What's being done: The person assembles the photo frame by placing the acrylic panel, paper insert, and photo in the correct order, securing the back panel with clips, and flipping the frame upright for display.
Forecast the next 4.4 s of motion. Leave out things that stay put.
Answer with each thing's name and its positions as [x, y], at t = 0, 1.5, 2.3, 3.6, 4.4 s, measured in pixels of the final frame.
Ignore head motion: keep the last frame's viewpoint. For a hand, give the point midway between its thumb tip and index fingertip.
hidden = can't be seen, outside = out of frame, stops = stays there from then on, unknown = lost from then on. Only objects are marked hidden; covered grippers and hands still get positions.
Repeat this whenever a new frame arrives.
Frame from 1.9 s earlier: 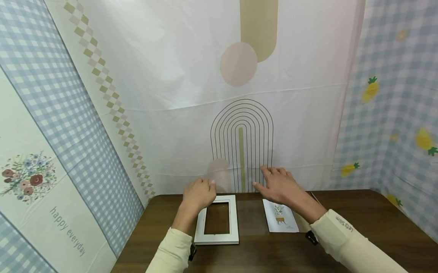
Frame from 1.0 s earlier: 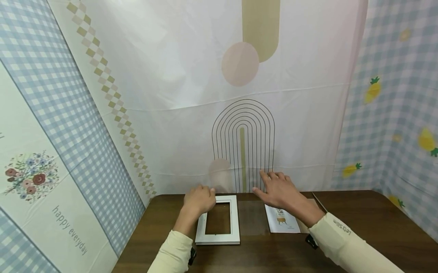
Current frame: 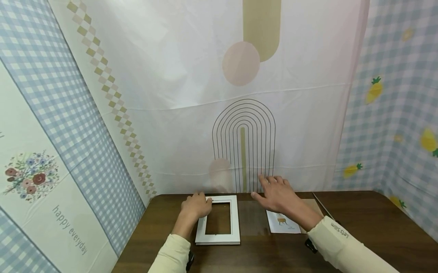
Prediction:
left hand: [208, 197] [203, 207] [203, 212] stops
right hand: [257, 184] [257, 189] [257, 192] [256, 196] [253, 199]

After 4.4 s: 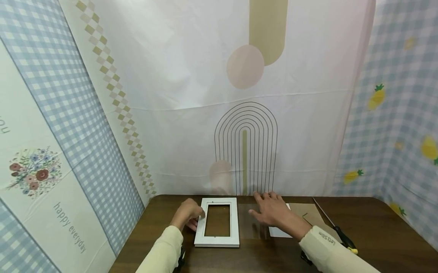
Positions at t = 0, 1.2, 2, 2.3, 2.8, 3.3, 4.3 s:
right hand: [254, 202] [250, 208] stops

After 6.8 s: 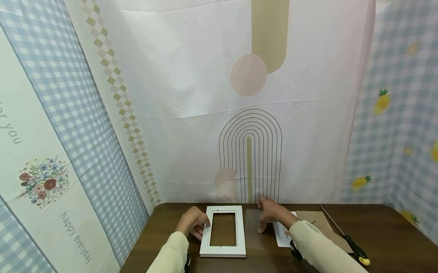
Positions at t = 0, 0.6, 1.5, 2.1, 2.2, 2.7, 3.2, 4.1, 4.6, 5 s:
clear acrylic panel: [260, 230] [260, 230] [259, 230] [260, 230] [261, 230] [260, 229] [255, 227] [247, 224] [245, 224] [244, 225]
right hand: [260, 219] [262, 216] [260, 217] [261, 216] [261, 216] [261, 214] [255, 214] [250, 210] stops

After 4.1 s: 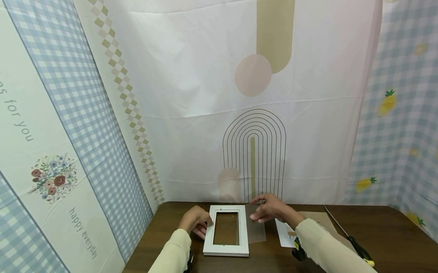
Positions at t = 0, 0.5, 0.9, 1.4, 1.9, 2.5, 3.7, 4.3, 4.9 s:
clear acrylic panel: [250, 224] [248, 224] [247, 225] [245, 225] [243, 225] [242, 226] [235, 228] [231, 228] [228, 229]
right hand: [253, 210] [251, 210] [250, 211] [248, 213] [248, 214] [246, 215] [242, 215] [240, 215] [238, 215]

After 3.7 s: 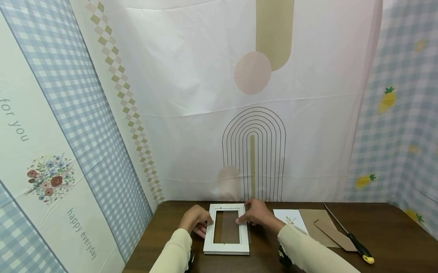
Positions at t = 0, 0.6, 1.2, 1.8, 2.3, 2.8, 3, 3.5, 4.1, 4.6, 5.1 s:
clear acrylic panel: [235, 226] [232, 227] [228, 227] stops

